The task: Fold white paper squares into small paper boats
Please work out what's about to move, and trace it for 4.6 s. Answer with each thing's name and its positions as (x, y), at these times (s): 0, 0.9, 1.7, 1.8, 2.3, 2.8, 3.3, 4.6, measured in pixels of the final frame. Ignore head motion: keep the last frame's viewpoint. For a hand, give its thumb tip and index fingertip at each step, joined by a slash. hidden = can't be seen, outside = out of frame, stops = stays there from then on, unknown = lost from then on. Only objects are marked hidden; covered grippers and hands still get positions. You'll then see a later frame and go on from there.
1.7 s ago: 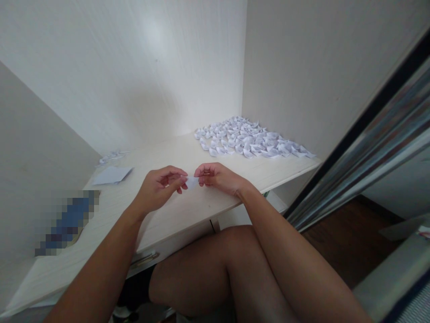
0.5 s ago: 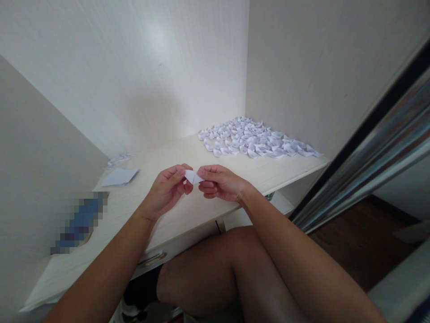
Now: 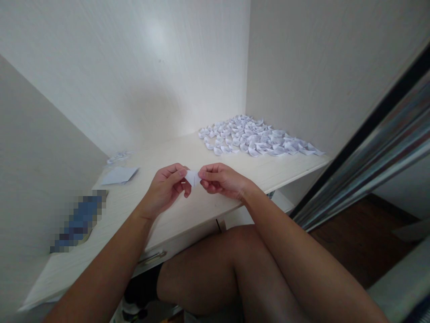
folded white paper: (193, 178) (189, 166) (190, 173) (190, 174) (190, 174) (190, 167) (189, 166) (193, 173)
left hand: (189, 169)/(187, 178) (183, 162)/(187, 164) (185, 169)/(191, 173) (184, 169)/(190, 172) (186, 170)/(193, 174) (186, 164)/(190, 165) (191, 169)/(181, 160) (193, 172)/(190, 169)
right hand: (197, 174)/(203, 180) (192, 157)/(193, 161) (193, 166)/(196, 169) (192, 166)/(196, 169) (192, 164)/(196, 167) (193, 152)/(198, 164) (192, 172)/(193, 166) (194, 175)/(194, 174)

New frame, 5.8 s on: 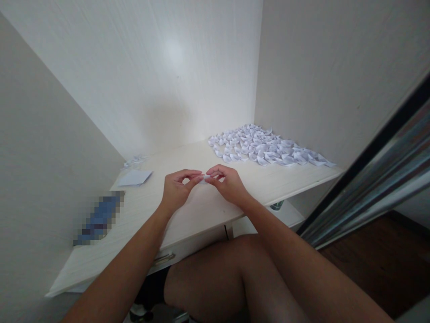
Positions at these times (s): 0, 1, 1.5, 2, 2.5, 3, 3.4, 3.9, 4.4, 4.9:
folded white paper: (204, 177) (204, 178) (204, 176) (200, 171) (209, 167) (206, 173) stops
left hand: (203, 177)/(201, 173) (203, 175)/(200, 170) (201, 174)/(199, 169) (199, 172)/(194, 164) (212, 174)/(207, 166) (208, 180)/(206, 171) (208, 180)/(207, 170) (206, 180)/(206, 171) (205, 179)/(205, 171) (204, 174)/(204, 172)
right hand: (205, 178)/(207, 175) (199, 185)/(200, 177) (190, 182)/(193, 175) (202, 167)/(204, 170) (210, 169)/(213, 166) (210, 173)/(209, 169) (209, 178)/(207, 171) (209, 178)/(207, 171) (209, 176)/(207, 171) (207, 171)/(207, 173)

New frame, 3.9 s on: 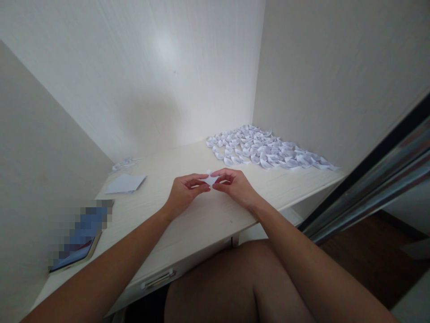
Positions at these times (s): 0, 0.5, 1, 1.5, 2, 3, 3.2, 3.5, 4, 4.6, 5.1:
folded white paper: (210, 179) (210, 179) (208, 177) (207, 177) (207, 172) (206, 174) (207, 175) (206, 171) (206, 176) (208, 179) (207, 175)
left hand: (211, 187)/(209, 177) (209, 186)/(207, 177) (208, 181)/(207, 178) (207, 176)/(204, 177) (205, 176)/(203, 173) (207, 180)/(205, 176) (207, 180)/(207, 175) (207, 180)/(209, 174) (205, 175)/(204, 176) stops
right hand: (213, 185)/(210, 177) (213, 182)/(210, 177) (211, 177)/(210, 180) (211, 175)/(211, 178) stops

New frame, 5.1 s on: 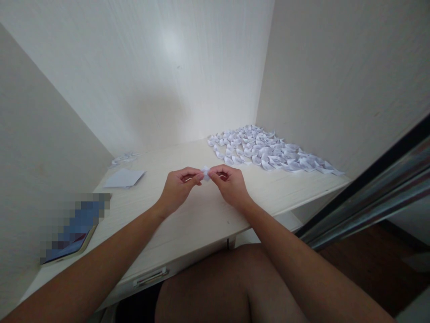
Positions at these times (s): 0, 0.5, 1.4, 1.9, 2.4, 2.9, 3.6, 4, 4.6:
left hand: (205, 175)/(204, 173) (205, 174)/(203, 174) (203, 173)/(198, 171) (205, 175)/(199, 175) (205, 174)/(201, 175) (208, 183)/(208, 174) (204, 176)/(205, 174) (205, 175)/(206, 174) (207, 180)/(208, 173)
right hand: (208, 172)/(208, 174) (206, 171)/(208, 172) (205, 170)/(209, 169) (205, 173)/(211, 172) (203, 179)/(207, 176) (206, 182)/(208, 176) (205, 179)/(206, 175) (205, 176)/(206, 177) (210, 175)/(210, 174)

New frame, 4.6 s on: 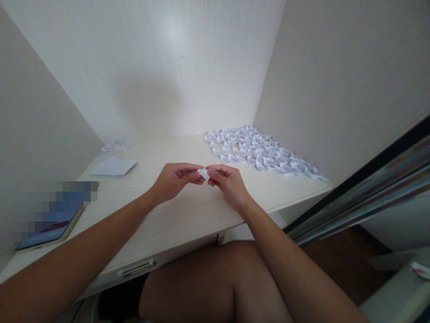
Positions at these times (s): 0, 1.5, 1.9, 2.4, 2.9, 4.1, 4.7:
folded white paper: (204, 173) (203, 175) (203, 172) (201, 170) (200, 176) (200, 183) (201, 179)
left hand: (203, 175)/(205, 168) (203, 176)/(204, 172) (199, 170)/(202, 167) (197, 168)/(199, 164) (197, 175)/(200, 169) (202, 182)/(200, 179) (206, 177)/(201, 180)
right hand: (207, 171)/(206, 169) (204, 171)/(205, 176) (207, 173)/(205, 170) (205, 167)/(204, 166) (203, 175)/(202, 173) (201, 182)/(201, 183) (204, 176)/(201, 178)

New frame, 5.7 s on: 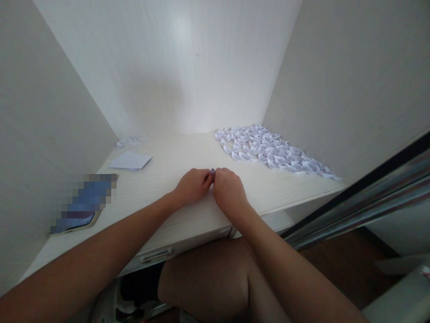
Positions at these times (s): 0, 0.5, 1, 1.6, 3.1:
folded white paper: (213, 174) (213, 178) (215, 179) (220, 183) (215, 169)
left hand: (213, 175)/(208, 185) (214, 184)/(213, 191) (215, 182)/(210, 192) (222, 179)/(222, 177) (218, 169)/(218, 167)
right hand: (218, 175)/(214, 178) (218, 180)/(213, 185) (220, 183)/(216, 185) (222, 186)/(224, 175) (217, 172)/(215, 174)

